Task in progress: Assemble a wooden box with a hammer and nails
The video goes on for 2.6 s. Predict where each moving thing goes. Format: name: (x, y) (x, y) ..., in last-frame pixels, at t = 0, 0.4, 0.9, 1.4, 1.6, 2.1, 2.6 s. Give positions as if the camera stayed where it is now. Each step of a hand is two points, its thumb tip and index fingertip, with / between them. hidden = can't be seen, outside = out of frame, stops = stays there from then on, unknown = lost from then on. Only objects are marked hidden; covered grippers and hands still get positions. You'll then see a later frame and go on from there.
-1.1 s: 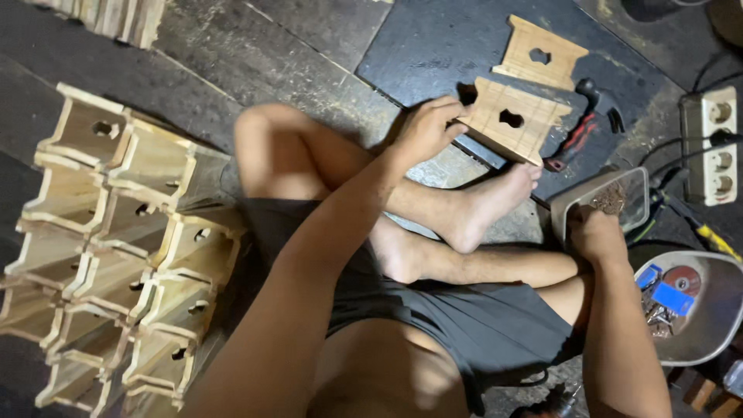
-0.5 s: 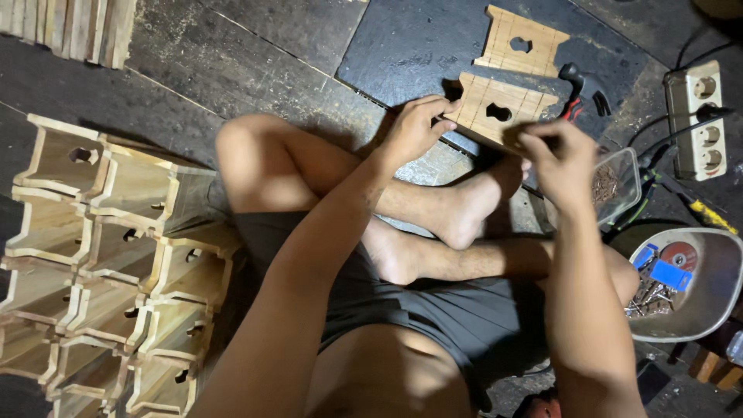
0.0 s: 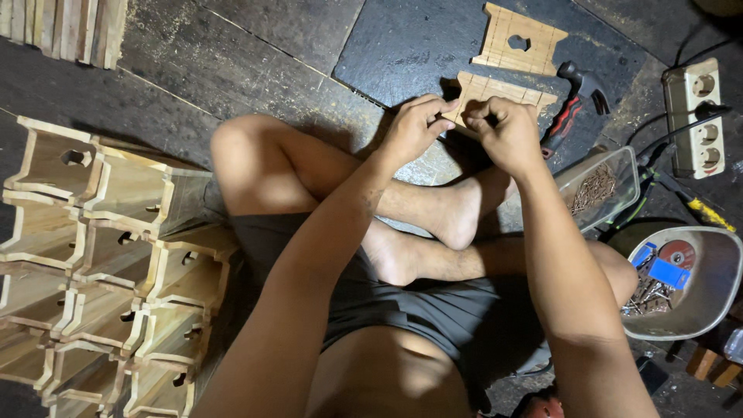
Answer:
claw hammer with red and black handle: (572, 103) (572, 103) (572, 103) (572, 103) (572, 103) (604, 102) (504, 145)
right hand: (472, 121)/(474, 119) (472, 123)/(475, 120) (466, 124)/(467, 116) (583, 142)/(594, 140) (556, 121)/(589, 104) (569, 124)/(609, 91) (495, 177)/(508, 135)

